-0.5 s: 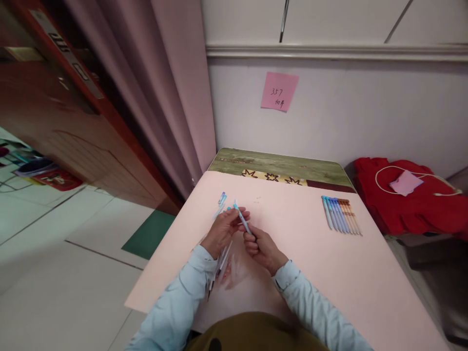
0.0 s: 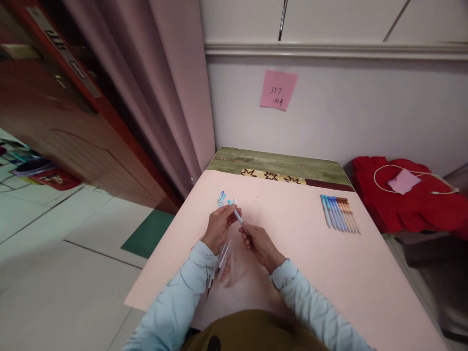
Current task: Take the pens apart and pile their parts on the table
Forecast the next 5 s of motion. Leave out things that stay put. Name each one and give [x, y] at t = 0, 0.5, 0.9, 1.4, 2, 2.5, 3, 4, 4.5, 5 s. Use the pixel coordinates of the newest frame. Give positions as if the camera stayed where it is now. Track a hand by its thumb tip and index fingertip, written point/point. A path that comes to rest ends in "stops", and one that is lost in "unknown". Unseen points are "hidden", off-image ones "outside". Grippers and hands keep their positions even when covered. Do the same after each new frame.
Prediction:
left hand: [237, 205]/[236, 207] [238, 206]/[236, 207] [239, 205]/[237, 206] [239, 204]/[238, 205] [238, 205]/[237, 207] [238, 205]/[237, 207] [245, 210]/[247, 212] [243, 214]/[247, 215] [242, 212]/[245, 215] unknown
right hand: [242, 222]/[242, 231] [244, 220]/[241, 230] [245, 218]/[241, 230] [243, 222]/[244, 226] [243, 220]/[242, 227] [242, 221]/[243, 227] [249, 214]/[244, 227] [248, 226]/[243, 235] [240, 227]/[243, 238] [246, 220]/[244, 226]

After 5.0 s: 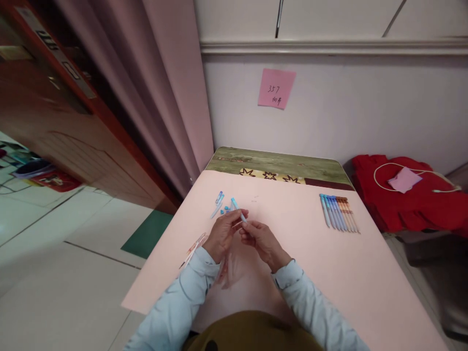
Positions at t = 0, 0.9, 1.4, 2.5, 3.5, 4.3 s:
light blue pen: [241, 214] [238, 212] [241, 196] [249, 190] [220, 200] [224, 213]
light blue pen grip section: hidden hidden [261, 219] [272, 215] [246, 227] [235, 228]
right hand: [243, 221]/[241, 228] [243, 224]/[248, 227] [263, 221]/[263, 230] [276, 219]/[274, 226] [245, 225]/[246, 227] [236, 229]/[232, 232]

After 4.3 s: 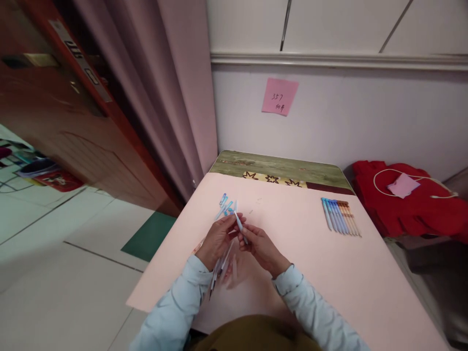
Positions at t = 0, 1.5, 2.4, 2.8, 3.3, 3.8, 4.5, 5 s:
grey-blue pen with turquoise cap: [325, 214] [327, 210] [245, 225] [245, 222] [243, 217] [241, 214] [239, 199] [246, 190]
light blue pen grip section: [241, 227] [248, 217] hidden hidden hidden hidden hidden hidden
grey-blue pen grip section: hidden hidden hidden hidden hidden hidden [260, 220] [270, 210]
left hand: [238, 217]/[242, 217] [237, 201]/[234, 203] [247, 215]/[248, 215] [245, 217]/[250, 219] [247, 212]/[247, 216] [247, 211]/[247, 216] [248, 202]/[244, 207] [254, 193]/[251, 197]
right hand: [243, 228]/[238, 231] [330, 222]/[332, 224] [249, 229]/[245, 239] [250, 222]/[247, 236] [246, 225]/[243, 229] [249, 220]/[245, 230] [262, 221]/[261, 227] [272, 212]/[272, 211]

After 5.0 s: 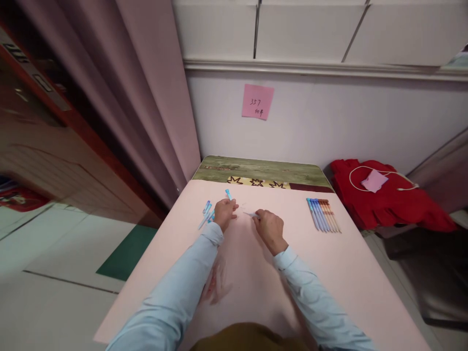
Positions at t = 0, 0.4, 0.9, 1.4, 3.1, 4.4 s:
grey-blue pen with turquoise cap: [230, 197] [229, 209] [232, 220] [205, 226] [229, 212] [195, 216]
grey-blue pen grip section: [254, 215] [265, 220] [271, 223] [247, 226] [260, 216] [238, 215]
white pen refill: [247, 214] [249, 213] [231, 225] stops
left hand: [237, 199]/[235, 204] [235, 215]/[232, 218] [238, 228]/[236, 232] [213, 230]/[212, 235] [232, 213]/[231, 211] [201, 218]/[200, 218]
right hand: [256, 218]/[257, 217] [262, 219]/[263, 222] [272, 222]/[268, 225] [247, 227]/[249, 229] [256, 215]/[254, 222] [237, 218]/[234, 219]

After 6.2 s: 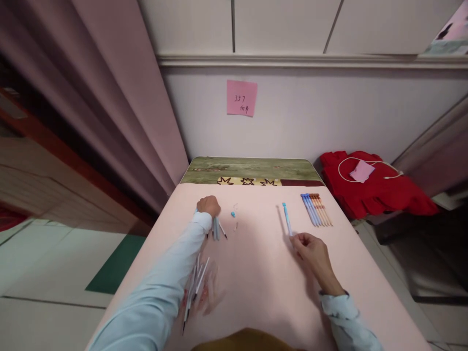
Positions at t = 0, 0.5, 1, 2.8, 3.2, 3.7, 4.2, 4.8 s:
periwinkle pen with blue cap: [287, 220] [254, 227] [223, 234] [215, 238] [194, 219] [215, 215] [213, 211] [219, 204]
periwinkle pen grip section: hidden hidden hidden hidden [220, 241] [237, 223] [230, 233] [241, 239]
left hand: [218, 210]/[217, 207] [239, 207]/[241, 210] [222, 226]/[229, 225] unknown
right hand: [292, 238]/[294, 246] [257, 244]/[259, 250] [231, 244]/[229, 252] [218, 234]/[217, 247] [220, 240]/[226, 242] [237, 224]/[239, 223] [232, 227]/[233, 233] [242, 240]/[244, 248]

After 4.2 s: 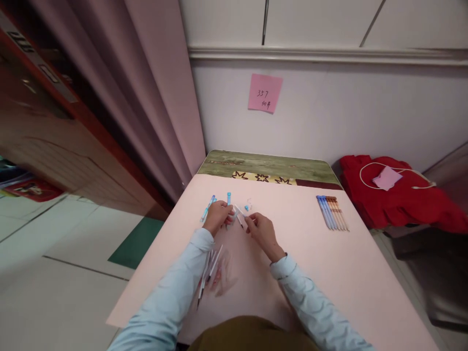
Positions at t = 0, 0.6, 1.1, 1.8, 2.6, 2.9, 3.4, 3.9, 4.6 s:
periwinkle pen with blue cap: [229, 201] [235, 195] [230, 196] [202, 210] [213, 211] [213, 215] [225, 212] [213, 212] [202, 210]
periwinkle pen grip section: [245, 222] [255, 230] [259, 227] [223, 225] [244, 217] [244, 220] [244, 224] hidden hidden
left hand: [234, 207]/[230, 210] [242, 200]/[237, 203] [233, 203]/[230, 203] [210, 216]/[208, 218] [219, 215]/[216, 217] [216, 216]/[213, 220] [230, 217]/[229, 220] [225, 221]/[224, 223] [201, 209]/[200, 207]
right hand: [246, 218]/[246, 223] [254, 231]/[256, 239] [258, 226]/[259, 232] [224, 226]/[223, 226] [247, 212]/[246, 213] [232, 224]/[235, 227] [256, 214]/[255, 208] [239, 207]/[240, 215] [241, 224]/[244, 225]

